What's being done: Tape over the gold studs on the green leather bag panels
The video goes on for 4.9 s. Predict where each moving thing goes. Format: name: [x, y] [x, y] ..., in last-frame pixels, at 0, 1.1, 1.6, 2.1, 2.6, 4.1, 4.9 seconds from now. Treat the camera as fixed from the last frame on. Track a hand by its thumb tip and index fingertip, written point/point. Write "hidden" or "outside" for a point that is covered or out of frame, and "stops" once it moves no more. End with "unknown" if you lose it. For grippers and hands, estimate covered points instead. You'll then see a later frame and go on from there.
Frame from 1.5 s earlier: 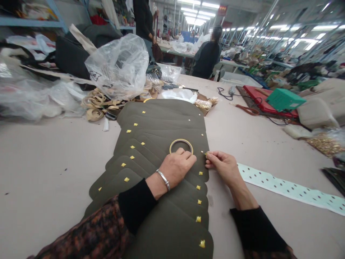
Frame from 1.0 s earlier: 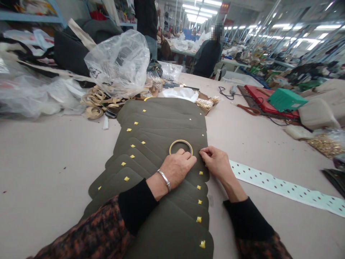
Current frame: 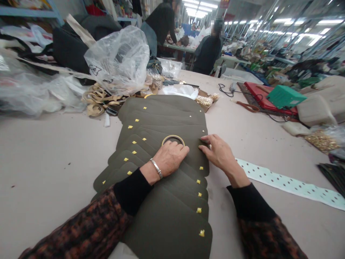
roll of yellow tape: [173, 144] [168, 155] [176, 160] [178, 156] [175, 150] [180, 153] [182, 156]
left hand: [185, 154]/[183, 154] [175, 160]/[182, 154] [188, 173]/[195, 156] [191, 167]/[191, 169] [185, 163]/[184, 164] [189, 164]/[196, 160] [195, 166]/[198, 154]
right hand: [200, 147]/[200, 142] [202, 159]/[198, 157] [195, 172]/[188, 172] [198, 165]/[197, 166] [200, 160]/[200, 163] unknown

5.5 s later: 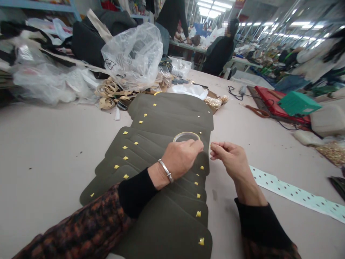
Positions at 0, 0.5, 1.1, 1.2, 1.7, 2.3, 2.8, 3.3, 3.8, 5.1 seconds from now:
roll of yellow tape: [187, 140] [184, 145] [180, 144] [175, 137] [168, 131] [165, 146] [166, 150] [172, 157] [159, 162] [177, 156]
fanned bunch of green leather panels: [151, 194] [151, 194] [151, 194] [151, 194] [148, 190] [145, 204] [142, 210] [130, 227] stops
left hand: [200, 151]/[198, 152] [193, 157]/[192, 158] [190, 152]/[190, 152] [186, 146]/[187, 145] [180, 138]/[181, 136] [174, 157]/[176, 157] [175, 164]/[177, 164] [178, 172]/[179, 172] [171, 178]/[171, 178] [188, 172]/[196, 159]
right hand: [211, 144]/[210, 147] [202, 147]/[200, 148] [202, 149]/[199, 149] [202, 147]/[199, 148] [207, 148]/[209, 144] [205, 174]/[203, 175] [187, 155]/[191, 143] [194, 154]/[195, 148] [197, 153]/[199, 149] [197, 170]/[193, 170]

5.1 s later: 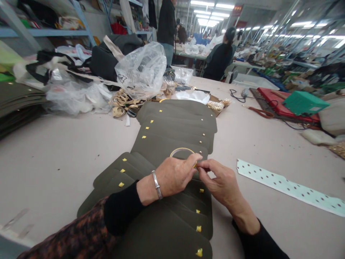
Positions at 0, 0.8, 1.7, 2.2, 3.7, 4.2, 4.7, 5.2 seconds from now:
left hand: [193, 171]/[201, 159] [198, 162]/[197, 164] [192, 157]/[195, 158] [195, 159]/[204, 149] [191, 166]/[190, 166] [189, 189]/[191, 175] [187, 188]/[191, 174] [185, 184]/[192, 174]
right hand: [202, 169]/[198, 169] [203, 165]/[205, 169] [203, 175]/[200, 175] [201, 169]/[202, 177] [202, 151]/[201, 154] [203, 151]/[201, 154] [204, 151]/[203, 148] [202, 152]/[199, 155]

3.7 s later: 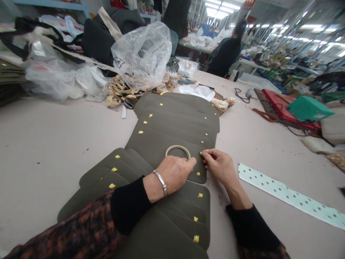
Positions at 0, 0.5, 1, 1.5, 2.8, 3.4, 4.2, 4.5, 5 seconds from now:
roll of yellow tape: [178, 155] [180, 162] [179, 160] [179, 161] [179, 166] [178, 166] [189, 152] [187, 149] [184, 148]
left hand: [191, 169]/[190, 167] [187, 192]/[191, 178] [185, 191]/[190, 176] [183, 187]/[191, 177] [185, 191]/[194, 179] [182, 189]/[193, 181] [202, 165]/[209, 152] [201, 163]/[201, 161] [197, 158]/[195, 160]
right hand: [204, 152]/[202, 155] [204, 153]/[202, 155] [206, 152]/[205, 149] [202, 152]/[199, 155] [205, 155]/[203, 153] [196, 169]/[188, 161] [208, 165]/[203, 162] [208, 165]/[203, 165] [204, 160]/[204, 163]

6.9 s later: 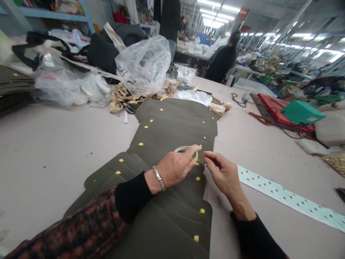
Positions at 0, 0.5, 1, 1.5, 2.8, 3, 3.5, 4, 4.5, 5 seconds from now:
roll of yellow tape: [186, 153] [188, 151] [184, 145] [183, 146] [177, 146] [179, 148] [189, 148] [190, 149] [187, 144] [180, 145]
left hand: [196, 162]/[201, 147] [199, 160]/[201, 160] [194, 156]/[194, 157] [193, 158]/[192, 160] [187, 163]/[188, 157] [188, 164]/[188, 160] [200, 157]/[207, 143] [200, 158]/[200, 158] [198, 151]/[195, 152] [188, 155]/[189, 156]
right hand: [205, 159]/[201, 155] [207, 162]/[201, 164] [203, 147]/[203, 149] [200, 145]/[199, 147] [204, 157]/[200, 158] [203, 160]/[199, 161] [209, 158]/[205, 153] [208, 160]/[203, 162] [207, 149]/[207, 153] [205, 158]/[206, 164]

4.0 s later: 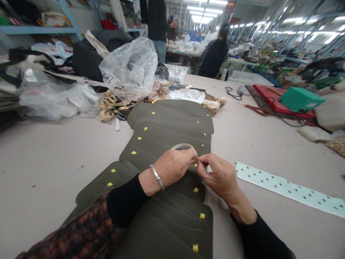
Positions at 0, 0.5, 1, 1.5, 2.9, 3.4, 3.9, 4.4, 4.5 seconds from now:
roll of yellow tape: [183, 152] [180, 147] [174, 149] [174, 149] [182, 151] [186, 152] [183, 147] [179, 143] [179, 144]
left hand: [195, 161]/[195, 161] [192, 153]/[190, 155] [184, 158]/[185, 159] [184, 159]/[185, 160] [193, 160]/[200, 143] [194, 162]/[200, 156] [192, 156]/[195, 158] [188, 155]/[189, 157] [189, 156]/[189, 158]
right hand: [203, 162]/[198, 164] [203, 150]/[203, 154] [201, 160]/[203, 165] [202, 163]/[201, 169] [205, 159]/[202, 153] [202, 163]/[197, 164] [200, 153]/[197, 153] [205, 146]/[204, 149] [203, 147]/[202, 148]

